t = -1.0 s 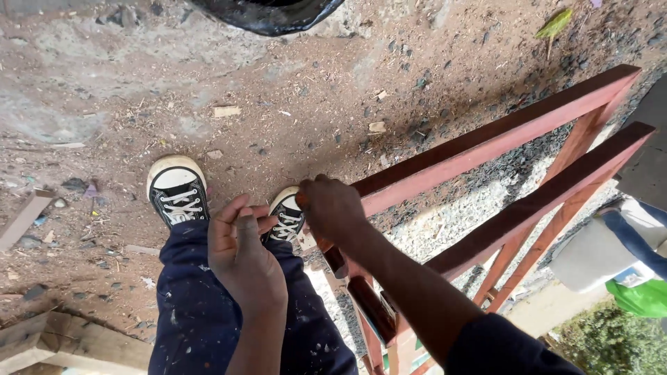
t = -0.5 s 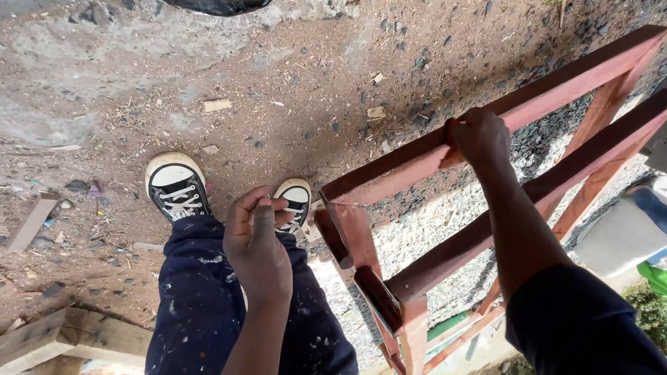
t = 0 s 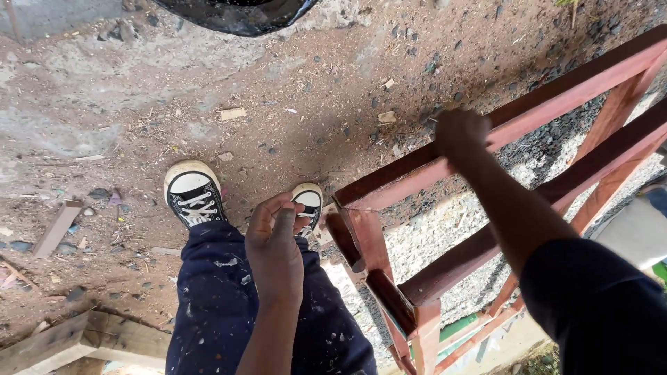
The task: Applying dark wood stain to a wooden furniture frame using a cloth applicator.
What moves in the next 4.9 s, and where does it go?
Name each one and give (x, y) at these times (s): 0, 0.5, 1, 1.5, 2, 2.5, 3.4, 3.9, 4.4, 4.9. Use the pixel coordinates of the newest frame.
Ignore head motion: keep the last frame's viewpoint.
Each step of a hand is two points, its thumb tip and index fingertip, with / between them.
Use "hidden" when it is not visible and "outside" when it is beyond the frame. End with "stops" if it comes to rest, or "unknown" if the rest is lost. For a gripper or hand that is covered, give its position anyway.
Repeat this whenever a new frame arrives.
orange stained cloth applicator: (444, 146) (321, 227) (336, 226) (345, 226) (345, 241) (342, 220) (347, 255) (332, 250) (281, 232) outside
left hand: (288, 212)/(292, 197) (247, 218)/(253, 202) (240, 268)/(246, 255) (232, 286)/(244, 276) (227, 281)/(240, 271) (229, 269)/(243, 259) (239, 267)/(249, 258) (247, 264)/(256, 254) (214, 258)/(221, 238) (96, 113)/(113, 86)
right hand: (445, 137)/(445, 137) (305, 215)/(304, 209) (317, 253)/(317, 244) (339, 221)/(348, 226) (320, 246)/(323, 237) (329, 207)/(337, 204) (332, 266)/(336, 261) (321, 226)/(328, 223) (263, 208)/(251, 172) outside

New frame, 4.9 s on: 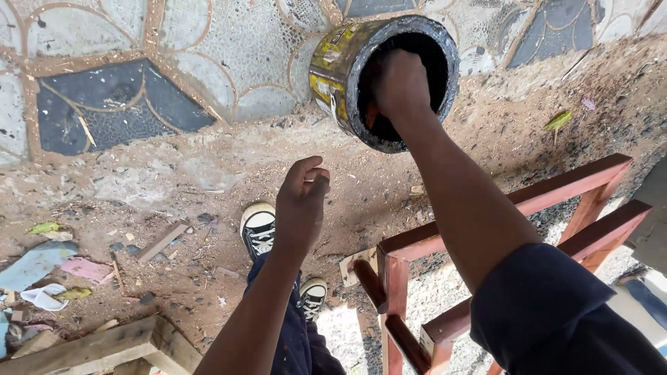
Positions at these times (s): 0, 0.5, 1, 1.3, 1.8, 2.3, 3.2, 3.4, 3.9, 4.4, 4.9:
orange stained cloth applicator: (373, 104) (403, 95) (400, 95) (445, 100) (524, 187) (512, 195) (504, 212) (430, 244) (466, 226) (496, 216) (526, 206)
yellow can of dark stain: (384, 82) (384, 82) (376, 88) (367, 86) (423, 60) hidden hidden hidden hidden hidden hidden
left hand: (323, 177)/(323, 161) (342, 140)/(323, 115) (351, 138)/(335, 121) (368, 149)/(335, 113) (449, 113)/(429, 74) (545, 106)/(479, 93) (410, 211)/(403, 203) (409, 203)/(402, 193) (408, 202)/(404, 193) (436, 200)/(433, 193) (442, 203)/(438, 203)
right hand: (387, 79)/(389, 86) (418, 80)/(396, 81) (403, 71)/(404, 83) (443, 85)/(438, 105) (526, 182)/(520, 167) (513, 190)/(510, 191) (510, 199)/(511, 205) (424, 230)/(428, 232) (475, 211)/(472, 213) (414, 232)/(412, 232) (536, 196)/(535, 195)

